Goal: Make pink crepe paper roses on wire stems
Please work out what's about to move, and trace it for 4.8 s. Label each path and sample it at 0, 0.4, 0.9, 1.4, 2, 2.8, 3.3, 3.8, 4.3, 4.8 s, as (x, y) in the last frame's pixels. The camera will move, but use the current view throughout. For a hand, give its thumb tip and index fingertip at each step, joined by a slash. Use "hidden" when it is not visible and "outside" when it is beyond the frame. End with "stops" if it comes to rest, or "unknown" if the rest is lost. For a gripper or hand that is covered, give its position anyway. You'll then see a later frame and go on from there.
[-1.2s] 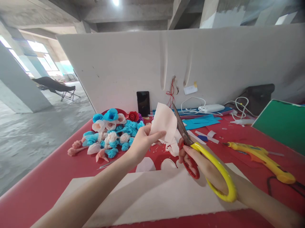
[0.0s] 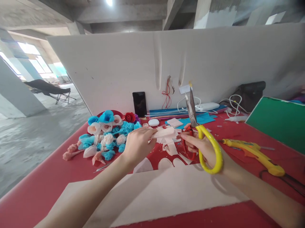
scissors with yellow and red handles: (196, 128) (194, 129) (186, 142) (195, 129) (188, 139) (185, 144) (184, 146) (184, 146) (186, 144) (186, 143)
pink crepe paper petal: (164, 132) (171, 140) (170, 162) (172, 148) (157, 127) (159, 128) (158, 128) (159, 127) (156, 124) (152, 122)
left hand: (153, 139)/(159, 134) (159, 144)/(167, 137) (170, 161)/(160, 165) (178, 153)/(176, 160) (164, 130)/(163, 138) (165, 130)/(165, 137) (165, 129)/(167, 133) (166, 129)/(168, 135) (163, 127)/(165, 133) (158, 125)/(157, 132)
right hand: (181, 133)/(185, 133) (180, 139)/(186, 140) (184, 158)/(177, 146) (181, 138)/(185, 131) (181, 147)/(175, 141) unknown

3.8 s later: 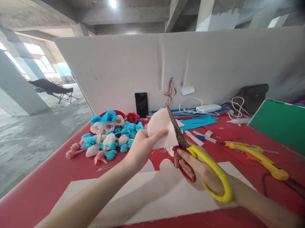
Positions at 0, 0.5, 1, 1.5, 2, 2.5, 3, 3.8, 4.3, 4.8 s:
scissors with yellow and red handles: (186, 148) (189, 145) (188, 144) (186, 145) (186, 144) (187, 143) (188, 139) (202, 133) (188, 145) (188, 147)
pink crepe paper petal: (162, 128) (159, 125) (155, 123) (152, 123) (157, 129) (157, 131) (157, 131) (170, 141) (162, 131) (163, 132)
left hand: (169, 130)/(170, 136) (166, 128)/(168, 134) (161, 126)/(160, 132) (156, 125)/(155, 130) (162, 135)/(157, 137) (162, 135)/(156, 139) (162, 134)/(159, 138) (180, 145)/(177, 148) (172, 135)/(169, 141) (172, 135)/(169, 139)
right hand: (177, 148)/(176, 164) (179, 148)/(178, 161) (179, 143)/(184, 162) (177, 149)/(176, 156) (179, 149)/(174, 153) (178, 143)/(185, 162) (180, 141)/(183, 153) (185, 141)/(186, 135) (184, 155)/(183, 153) (181, 149)/(177, 150)

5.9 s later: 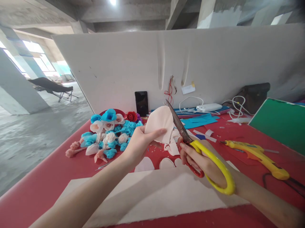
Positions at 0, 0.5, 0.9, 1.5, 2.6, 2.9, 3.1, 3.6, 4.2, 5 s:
scissors with yellow and red handles: (190, 143) (189, 141) (187, 142) (189, 140) (196, 130) (202, 129) (206, 128) (203, 127) (201, 129) (186, 148)
pink crepe paper petal: (160, 125) (156, 120) (154, 121) (160, 127) (173, 147) (175, 142) (177, 138) (172, 140) (175, 151) (145, 112)
left hand: (169, 130)/(168, 133) (162, 126)/(155, 135) (160, 127)/(152, 135) (166, 134)/(160, 140) (163, 144)/(172, 139) (162, 125)/(177, 134) (175, 140)/(178, 148) (163, 139)/(174, 131) (164, 125)/(180, 140) (153, 115)/(154, 125)
right hand: (179, 144)/(185, 160) (179, 142)/(190, 164) (179, 145)/(179, 156) (180, 140)/(181, 155) (181, 140)/(183, 135) (186, 139)/(185, 131) (187, 136)/(189, 135) (189, 126)/(190, 135) (187, 142)/(185, 136) (176, 151)/(173, 154)

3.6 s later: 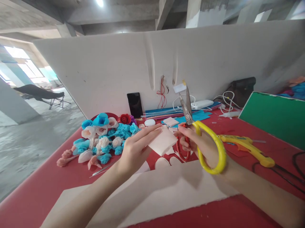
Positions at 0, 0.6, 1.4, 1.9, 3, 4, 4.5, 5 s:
scissors with yellow and red handles: (192, 125) (190, 127) (177, 147) hidden (178, 150) (177, 140) (176, 147) (176, 149)
pink crepe paper petal: (163, 140) (167, 151) (134, 115) (136, 118) (141, 121) (139, 121) (142, 123) (147, 125)
left hand: (154, 140)/(164, 132) (154, 126)/(171, 140) (142, 118)/(144, 127) (145, 120)/(146, 121) (154, 126)/(152, 128) (150, 124)/(150, 125) (153, 126)/(152, 128) (157, 130)/(158, 132)
right hand: (178, 125)/(181, 134) (177, 141)/(176, 135) (167, 151)/(165, 154) unknown

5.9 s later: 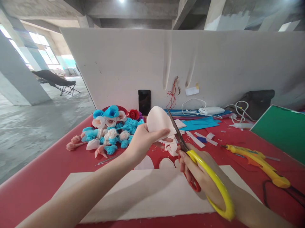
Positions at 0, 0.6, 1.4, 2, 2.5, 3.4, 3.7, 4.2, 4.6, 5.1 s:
scissors with yellow and red handles: (187, 151) (188, 150) (201, 137) (203, 133) (201, 132) (201, 135) (203, 134) (188, 153) stops
pink crepe paper petal: (160, 123) (160, 125) (171, 135) (173, 141) (177, 156) (177, 151) (176, 150) (154, 120) (156, 123) (160, 126)
left hand: (171, 129)/(171, 131) (171, 131)/(169, 131) (179, 137)/(180, 141) (159, 117)/(168, 136) (173, 156)/(161, 160) (183, 157)/(184, 164) (185, 153)/(184, 156) (165, 121)/(165, 130) (168, 125)/(168, 135) (171, 128)/(171, 136)
right hand: (178, 150)/(175, 153) (177, 149)/(183, 165) (181, 142)/(183, 139) (188, 146)/(187, 137) (186, 143)/(189, 139) (187, 144)/(188, 137) (189, 136)/(186, 137) (178, 156)/(172, 153) stops

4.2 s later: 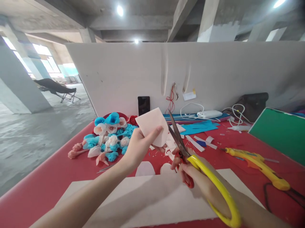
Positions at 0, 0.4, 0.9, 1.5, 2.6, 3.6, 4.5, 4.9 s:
scissors with yellow and red handles: (188, 158) (187, 160) (187, 159) (187, 158) (186, 159) (187, 154) (197, 140) (201, 138)
pink crepe paper petal: (153, 127) (156, 129) (159, 132) (159, 132) (162, 136) (166, 143) (172, 154) (174, 150)
left hand: (164, 127)/(164, 136) (167, 131)/(168, 141) (170, 134)/(171, 141) (170, 133)/(170, 142) (172, 137)/(171, 144) (175, 142)/(175, 151) (178, 154)/(180, 135) (181, 148)/(182, 157)
right hand: (177, 161)/(173, 159) (176, 159)/(172, 158) (177, 159)/(173, 158) (178, 159)/(176, 163) (177, 160)/(174, 169) (178, 151)/(184, 177) (181, 148)/(186, 145) (183, 149)/(188, 139)

